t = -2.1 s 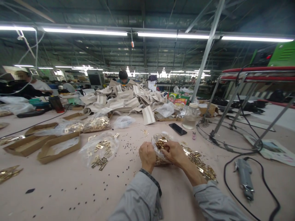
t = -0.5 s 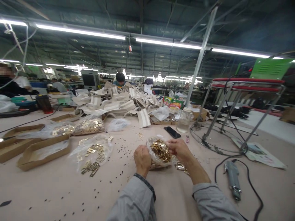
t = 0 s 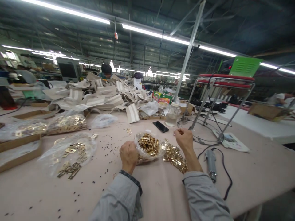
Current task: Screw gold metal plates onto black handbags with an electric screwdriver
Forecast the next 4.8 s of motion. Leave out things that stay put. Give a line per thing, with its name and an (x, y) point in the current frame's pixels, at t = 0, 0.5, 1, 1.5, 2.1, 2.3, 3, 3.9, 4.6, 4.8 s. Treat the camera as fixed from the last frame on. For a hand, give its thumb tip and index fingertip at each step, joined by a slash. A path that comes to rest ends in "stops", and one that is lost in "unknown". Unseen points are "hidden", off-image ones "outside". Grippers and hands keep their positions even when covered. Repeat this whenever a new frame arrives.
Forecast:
clear plastic bag of gold plates: (147, 147) (141, 146) (145, 145) (143, 147) (145, 148) (147, 148) (148, 147) (145, 145) (147, 148) (145, 145)
gold metal plate: hidden hidden hidden hidden (148, 145) (155, 139) hidden hidden hidden hidden
right hand: (173, 131)/(173, 134) (145, 153)/(141, 154) (143, 150)/(144, 153) (146, 150)/(144, 153) (149, 147)/(148, 148) (153, 140)/(154, 143) (172, 130)/(172, 133) (148, 153)/(145, 155) (155, 141)/(154, 142) (150, 150)/(146, 151)

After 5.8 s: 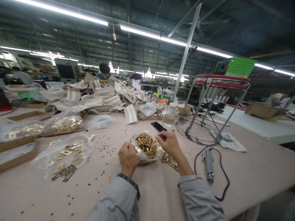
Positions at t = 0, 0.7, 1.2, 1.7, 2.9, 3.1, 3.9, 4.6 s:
right hand: (161, 135)/(161, 138) (146, 151)/(142, 152) (146, 148)/(143, 152) (157, 137)/(158, 140) (149, 156)/(145, 157) (147, 155)/(144, 156) (159, 137)/(160, 141) (147, 153)/(145, 152)

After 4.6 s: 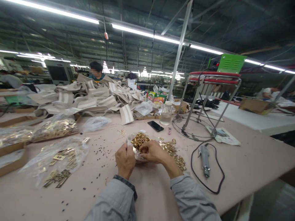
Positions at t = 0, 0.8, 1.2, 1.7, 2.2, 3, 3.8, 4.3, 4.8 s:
gold metal plate: hidden hidden (148, 142) (173, 126) hidden hidden hidden hidden hidden
gold metal plate: hidden hidden hidden hidden hidden hidden (144, 140) (147, 140) (150, 135)
right hand: (143, 154)/(141, 153) (144, 154)/(142, 157) (148, 143)/(149, 144) (170, 129)/(170, 133) (143, 158)/(137, 157) (145, 158)/(139, 159) (143, 144)/(144, 142) (147, 142)/(147, 140) (153, 137)/(152, 136)

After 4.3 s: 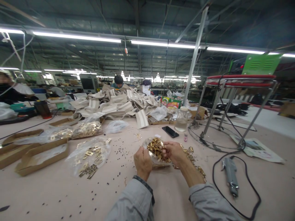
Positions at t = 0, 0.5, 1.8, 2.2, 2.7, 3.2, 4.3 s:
right hand: (164, 147)/(163, 145) (169, 142)/(168, 141) (166, 154)/(164, 154) (177, 141)/(177, 140) (158, 160)/(153, 159) (159, 149)/(158, 149) (156, 160)/(152, 160)

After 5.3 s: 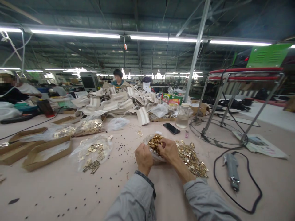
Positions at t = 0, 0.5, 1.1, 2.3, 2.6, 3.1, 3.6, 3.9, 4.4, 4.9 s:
right hand: (161, 145)/(160, 144) (159, 142)/(158, 146) (174, 135)/(176, 139) (158, 147)/(156, 148) (156, 148)/(155, 150) (174, 136)/(175, 138) (158, 148)/(158, 147) (159, 143)/(159, 146) (160, 141)/(160, 142) (165, 142)/(163, 143)

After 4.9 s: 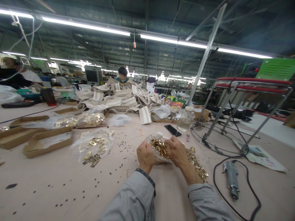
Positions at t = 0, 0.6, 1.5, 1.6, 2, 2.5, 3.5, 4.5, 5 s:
gold metal plate: (165, 142) (170, 139) hidden hidden hidden hidden hidden hidden hidden
gold metal plate: hidden hidden hidden hidden hidden (158, 144) (175, 140) hidden hidden
right hand: (167, 143)/(165, 143) (173, 140)/(173, 142) (157, 153)/(154, 153) (156, 154)/(153, 153) (155, 151)/(152, 149) (159, 145)/(157, 143) (179, 140)/(179, 143) (157, 153)/(155, 153) (161, 143)/(161, 143)

